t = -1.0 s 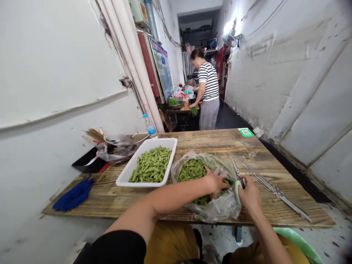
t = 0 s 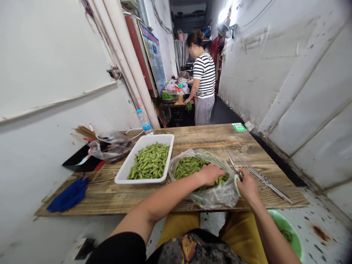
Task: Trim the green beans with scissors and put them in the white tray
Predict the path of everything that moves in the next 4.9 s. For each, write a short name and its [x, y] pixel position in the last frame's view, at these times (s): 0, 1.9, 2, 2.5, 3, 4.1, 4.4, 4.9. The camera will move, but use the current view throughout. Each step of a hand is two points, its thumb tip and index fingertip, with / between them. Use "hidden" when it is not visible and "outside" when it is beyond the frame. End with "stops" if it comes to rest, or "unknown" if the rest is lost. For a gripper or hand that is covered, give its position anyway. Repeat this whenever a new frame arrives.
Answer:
scissors with pale green handles: [237, 173] [224, 160] [230, 158] [221, 177] [215, 183] [218, 187] [215, 188] [223, 186]
clear plastic bag of green beans: [202, 178] [202, 179] [201, 175] [202, 172] [201, 169] stops
left hand: [217, 179]/[221, 178] [193, 144]/[195, 146] [188, 141]/[190, 144] [192, 168]/[191, 166] [200, 172]/[203, 169] [201, 170]/[199, 175] [204, 177]/[204, 181] [192, 178]/[196, 183]
right hand: [237, 177]/[237, 171] [217, 154]/[219, 156] [222, 156]/[223, 157] [217, 179]/[213, 172] [211, 186]/[213, 177] [213, 189]/[215, 178] [210, 190]/[212, 180] [218, 190]/[219, 185]

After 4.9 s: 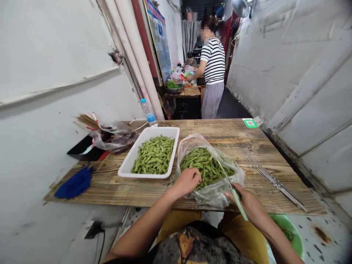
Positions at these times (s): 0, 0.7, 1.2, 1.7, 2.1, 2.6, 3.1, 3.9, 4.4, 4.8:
scissors with pale green handles: [232, 189] [231, 191] [231, 193] [229, 191] [227, 193] [224, 192] [225, 191] [227, 189] [225, 188] [224, 191]
green bean pod: hidden [209, 169] [205, 175] [206, 173] [204, 178] [210, 177] [207, 175] hidden hidden hidden
left hand: [199, 178]/[203, 184] [214, 173]/[211, 175] [213, 177]/[214, 181] [212, 175]/[210, 175] [210, 171]/[206, 172] [214, 177]/[206, 179] [208, 179]/[205, 176] [210, 163]/[210, 168] [212, 169]/[213, 168] [213, 174]/[213, 176]
right hand: [226, 194]/[227, 187] [227, 196]/[227, 184] [227, 197]/[223, 184] [226, 198]/[224, 189] [221, 199]/[220, 189] [219, 197]/[218, 187] unknown

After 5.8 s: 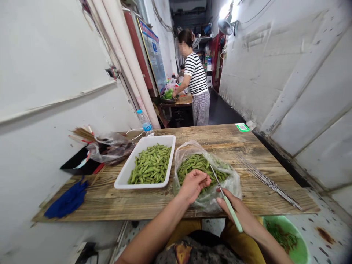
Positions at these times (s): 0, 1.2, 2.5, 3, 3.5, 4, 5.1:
scissors with pale green handles: [223, 194] [230, 194] [224, 195] [221, 196] [226, 197] [227, 192] [220, 193]
green bean pod: hidden hidden hidden hidden hidden [201, 164] [199, 174]
left hand: [208, 173]/[203, 176] [208, 171]/[209, 177] [207, 169]/[203, 172] [202, 171]/[198, 173] [201, 159]/[201, 159] [208, 166]/[207, 168] [209, 175]/[203, 176]
right hand: [218, 199]/[214, 190] [225, 200]/[222, 194] [220, 199]/[215, 193] [216, 200]/[213, 200] [222, 202]/[218, 196] [222, 196]/[218, 189] [214, 196]/[211, 195]

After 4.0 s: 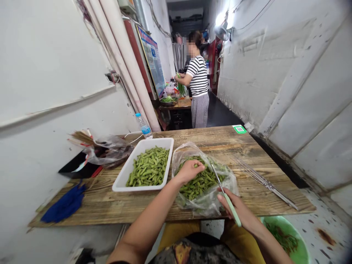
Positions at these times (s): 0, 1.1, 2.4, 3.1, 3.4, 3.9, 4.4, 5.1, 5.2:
scissors with pale green handles: [223, 192] [216, 193] [216, 193] [223, 196] [219, 196] stops
green bean pod: [198, 165] [196, 175] hidden hidden hidden hidden hidden hidden hidden
left hand: [205, 167]/[203, 169] [205, 175]/[199, 177] [197, 168]/[198, 170] [210, 189]/[208, 188] [208, 181]/[207, 183] [206, 182]/[204, 189] [202, 175]/[197, 175] [204, 177]/[199, 179] [196, 168]/[195, 166]
right hand: [218, 196]/[214, 190] [210, 196]/[208, 195] [210, 198]/[209, 196] [218, 202]/[215, 194] [215, 202]/[214, 195] [214, 204]/[210, 193] [214, 201]/[211, 191] [211, 202]/[210, 201] [213, 201]/[212, 198]

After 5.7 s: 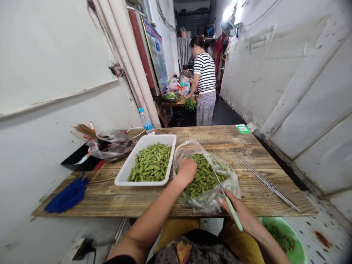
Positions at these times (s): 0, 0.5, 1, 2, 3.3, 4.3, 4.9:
scissors with pale green handles: [224, 194] [219, 193] [219, 192] [226, 190] [218, 190] stops
left hand: [199, 168]/[195, 171] [207, 176]/[207, 175] [206, 171]/[204, 172] [168, 155]/[167, 150] [201, 170]/[199, 171] [185, 167]/[187, 165] [201, 173]/[203, 171]
right hand: [219, 200]/[217, 191] [214, 198]/[212, 189] [214, 197]/[213, 194] [219, 193]/[219, 184] [214, 196]/[213, 187] [215, 195]/[214, 188] [214, 195]/[213, 193]

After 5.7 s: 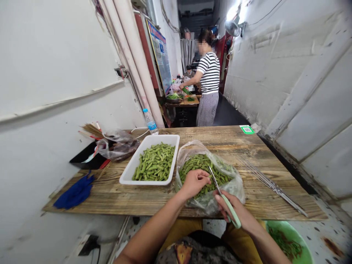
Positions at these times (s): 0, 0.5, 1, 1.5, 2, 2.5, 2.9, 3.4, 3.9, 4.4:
scissors with pale green handles: [221, 194] [222, 192] [221, 195] [226, 193] [224, 194] [220, 196] [224, 194] [226, 193] [228, 195] [225, 196]
left hand: [210, 179]/[210, 177] [209, 176]/[204, 175] [210, 182]/[200, 188] [196, 165]/[196, 168] [207, 179]/[208, 179] [210, 179]/[209, 181] [207, 172]/[204, 175] [201, 166]/[198, 170] [211, 182]/[207, 185] [212, 181]/[211, 184]
right hand: [215, 196]/[214, 199] [217, 198]/[215, 190] [217, 203]/[214, 193] [222, 198]/[219, 191] [219, 201]/[217, 195] [216, 203]/[215, 202] [219, 197]/[215, 197] [220, 196]/[218, 195] [222, 199]/[221, 196] [220, 203]/[218, 198]

